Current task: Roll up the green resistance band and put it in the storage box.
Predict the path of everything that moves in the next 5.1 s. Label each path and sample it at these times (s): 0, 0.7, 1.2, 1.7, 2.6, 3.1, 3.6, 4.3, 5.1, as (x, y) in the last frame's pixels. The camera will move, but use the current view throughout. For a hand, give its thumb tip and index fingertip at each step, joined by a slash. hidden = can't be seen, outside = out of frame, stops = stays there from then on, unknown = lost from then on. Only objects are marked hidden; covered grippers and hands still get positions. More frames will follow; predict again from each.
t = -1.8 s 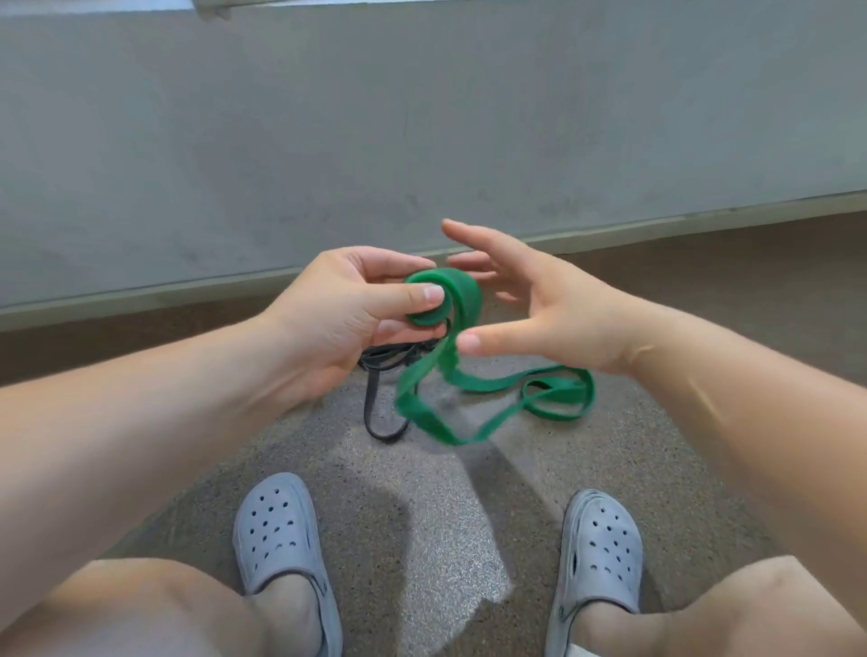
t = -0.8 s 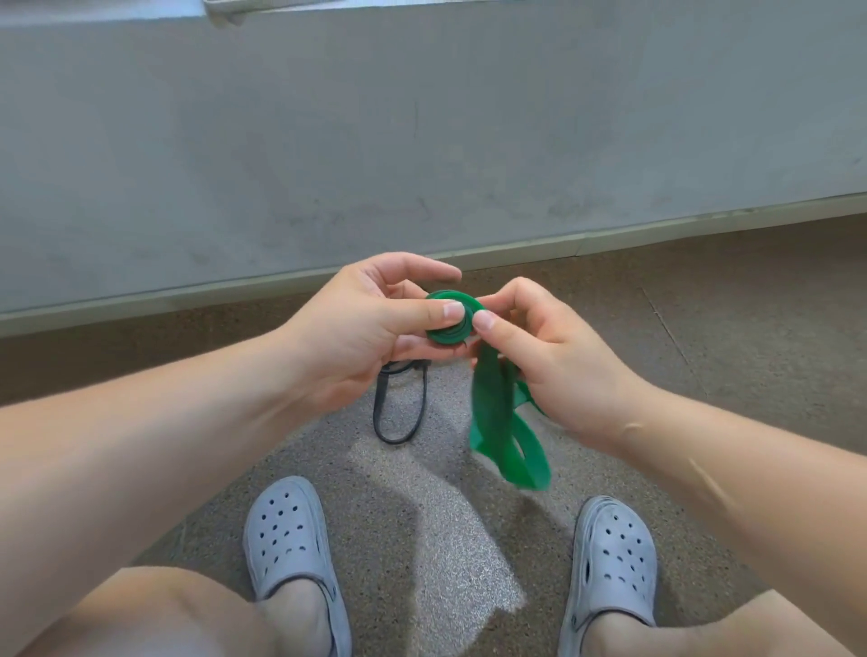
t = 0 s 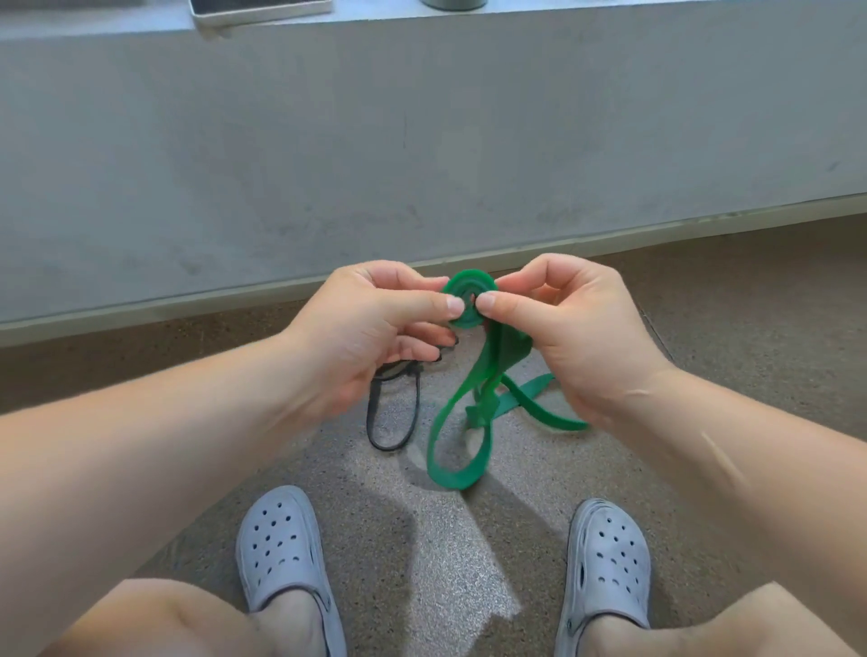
green resistance band: (470, 301) (452, 307) (446, 311) (445, 330) (465, 301) (444, 339) (442, 295) (456, 315) (452, 290)
left hand: (466, 315)/(444, 298) (441, 321)/(453, 274) (440, 298)/(441, 275) (447, 314)/(457, 295) (462, 300)/(446, 286) (449, 328)/(455, 308) (434, 283)/(430, 262) (449, 312)/(470, 276) (440, 278)/(446, 252)
right hand: (477, 307)/(498, 302) (465, 335)/(471, 295) (460, 342)/(464, 288) (497, 330)/(488, 310) (483, 302)/(487, 295) (456, 321)/(467, 307) (481, 318)/(474, 279) (484, 323)/(458, 275) (467, 307)/(475, 292)

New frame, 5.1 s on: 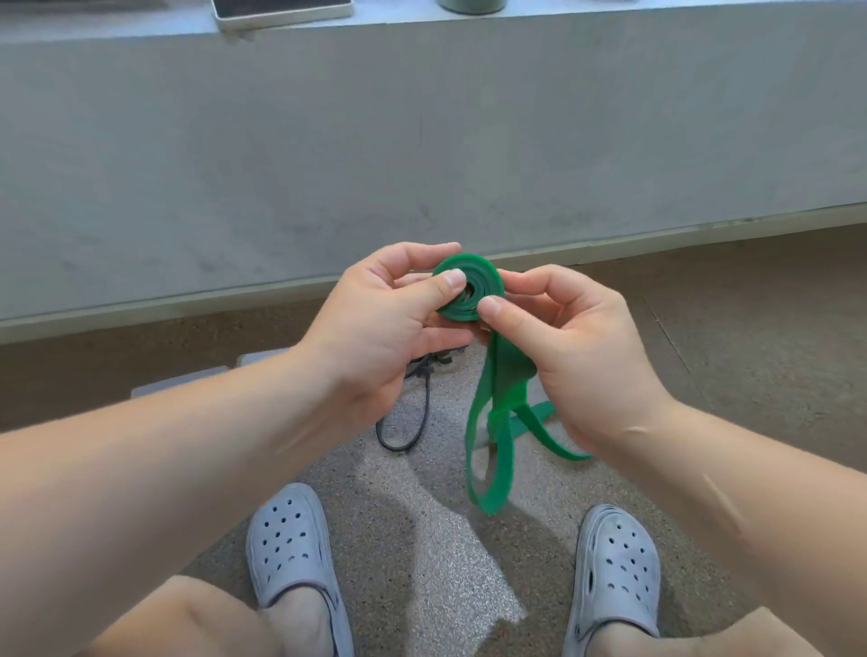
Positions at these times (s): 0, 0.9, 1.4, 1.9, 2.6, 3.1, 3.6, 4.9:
green resistance band: (470, 293) (476, 305) (467, 285) (473, 321) (460, 301) (463, 317) (474, 314) (468, 289)
left hand: (459, 280)/(465, 254) (468, 310)/(480, 276) (457, 282)/(463, 249) (461, 307)/(440, 297) (452, 293)/(474, 256) (459, 308)/(482, 273) (464, 306)/(489, 276) (455, 279)/(459, 260)
right hand: (485, 310)/(493, 294) (486, 323)/(494, 292) (500, 307)/(515, 303) (496, 312)/(500, 299) (487, 359)/(493, 302) (650, 229)/(617, 204) (537, 406)/(513, 304) (478, 308)/(500, 296)

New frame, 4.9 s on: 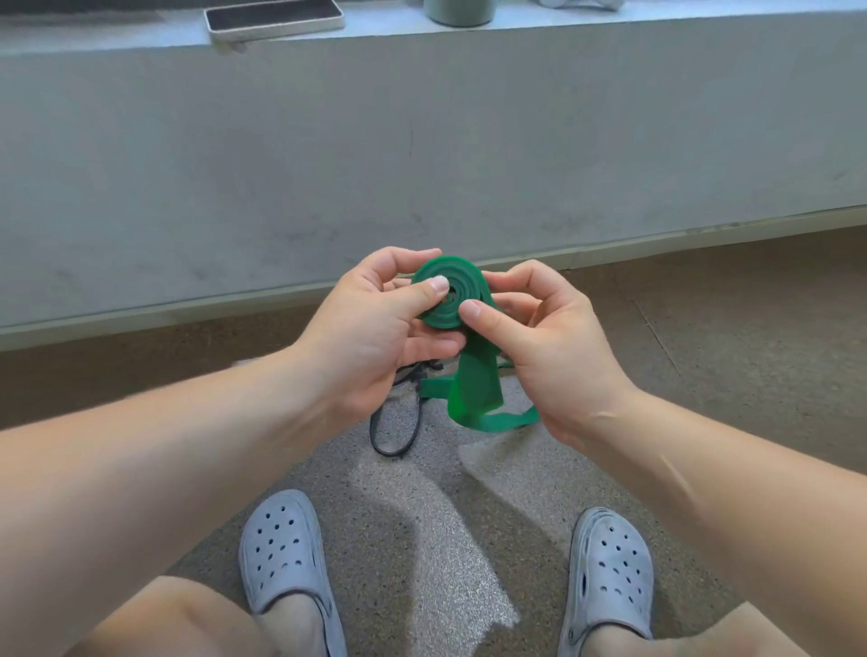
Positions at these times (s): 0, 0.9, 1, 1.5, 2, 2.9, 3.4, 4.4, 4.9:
green resistance band: (455, 294) (455, 325) (451, 311) (440, 284) (444, 278) (444, 320) (441, 305) (463, 314) (452, 306)
left hand: (442, 284)/(446, 266) (445, 309)/(456, 288) (443, 300)/(452, 276) (426, 268)/(435, 244) (435, 260)/(442, 237) (431, 301)/(443, 284) (434, 286)/(442, 269) (442, 315)/(423, 294) (445, 299)/(454, 277)
right hand: (465, 313)/(486, 300) (466, 373)/(466, 292) (471, 390)/(459, 321) (480, 370)/(476, 350) (634, 232)/(615, 224) (472, 353)/(452, 280) (474, 297)/(471, 302) (486, 306)/(473, 273) (475, 322)/(479, 280)

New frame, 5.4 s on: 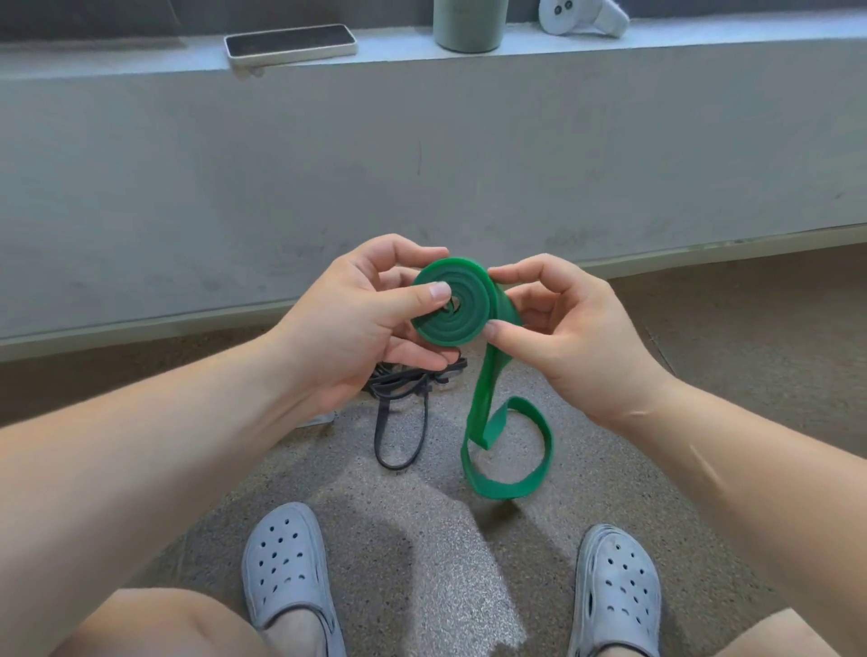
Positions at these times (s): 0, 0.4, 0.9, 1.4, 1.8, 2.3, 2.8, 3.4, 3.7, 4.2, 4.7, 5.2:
green resistance band: (457, 303) (445, 295) (465, 289) (467, 328) (456, 289) (447, 292) (454, 288) (459, 279) (480, 293) (474, 319) (432, 262) (463, 303)
left hand: (444, 294)/(448, 268) (438, 281)/(441, 260) (457, 281)/(445, 266) (458, 319)/(479, 286) (445, 287)/(445, 254) (437, 284)/(448, 249) (442, 280)/(439, 254) (449, 274)/(433, 247) (468, 299)/(441, 278) (473, 313)/(490, 274) (425, 260)/(429, 218) (458, 301)/(465, 264)
right hand: (485, 326)/(491, 285) (500, 313)/(494, 301) (491, 302)/(495, 271) (493, 316)/(506, 293) (487, 333)/(501, 240) (535, 316)/(512, 281) (476, 326)/(476, 273) (494, 294)/(509, 292) (514, 286)/(521, 278) (500, 301)/(500, 276) (536, 309)/(517, 280) (535, 388)/(501, 333)

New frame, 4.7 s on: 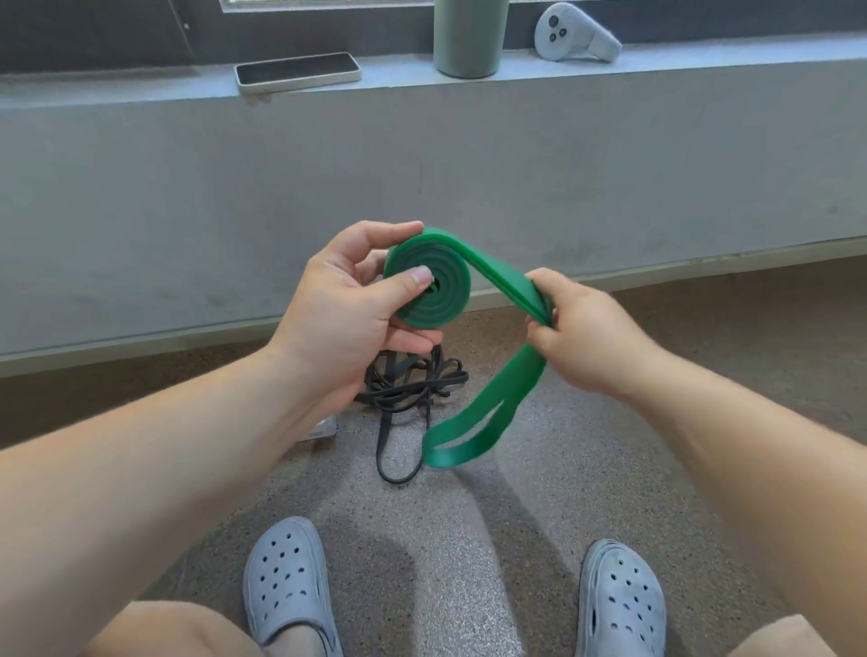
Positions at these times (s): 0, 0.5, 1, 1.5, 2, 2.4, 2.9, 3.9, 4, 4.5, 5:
green resistance band: (431, 280) (461, 319) (458, 325) (442, 313) (450, 302) (470, 311) (469, 339) (459, 299) (466, 296) (470, 341) (455, 304)
left hand: (424, 279)/(428, 240) (456, 318)/(462, 283) (450, 317)/(454, 287) (438, 302)/(442, 270) (444, 292)/(436, 263) (452, 306)/(429, 298) (467, 331)/(482, 290) (453, 289)/(453, 250) (457, 288)/(455, 250) (467, 320)/(473, 286) (450, 293)/(456, 251)
right hand: (533, 324)/(514, 296) (533, 402)/(499, 348) (491, 351)/(477, 282) (510, 325)/(490, 304) (486, 319)/(499, 323) (502, 309)/(509, 296) (492, 306)/(496, 273) (493, 304)/(482, 255) (502, 292)/(494, 245) (496, 307)/(475, 283) (510, 294)/(481, 267)

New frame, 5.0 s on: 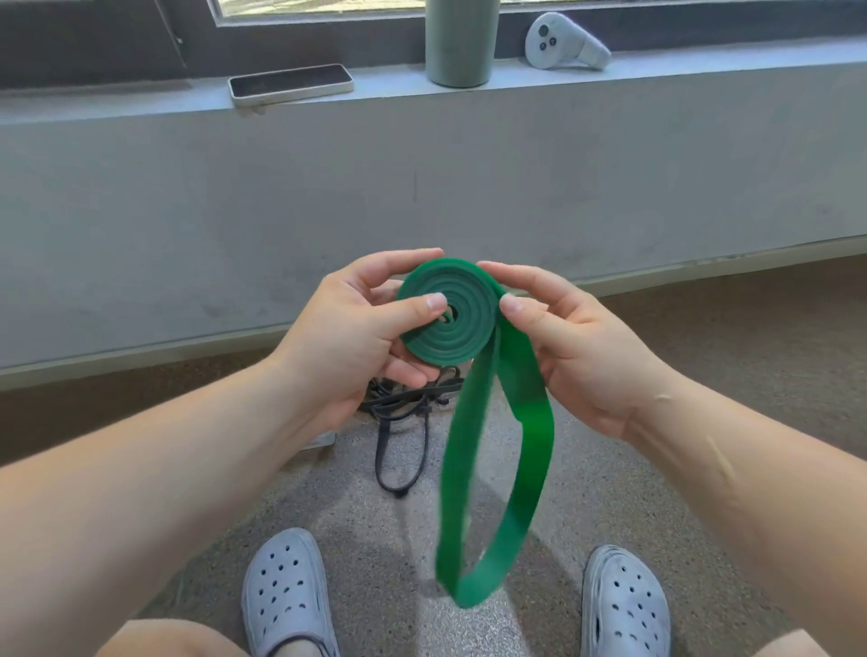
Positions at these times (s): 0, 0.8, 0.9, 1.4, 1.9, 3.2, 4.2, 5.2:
green resistance band: (450, 313) (446, 302) (447, 301) (438, 297) (458, 297) (461, 326) (458, 309) (454, 299)
left hand: (444, 302)/(450, 261) (438, 291)/(441, 248) (440, 289)/(443, 246) (430, 286)/(433, 245) (447, 288)/(430, 262) (452, 311)/(458, 278) (447, 293)/(446, 266) (450, 305)/(447, 249)
right hand: (504, 302)/(475, 276) (495, 328)/(483, 269) (498, 328)/(486, 265) (512, 313)/(503, 295) (503, 298)/(502, 286) (503, 312)/(495, 281) (498, 310)/(494, 268) (510, 322)/(510, 285)

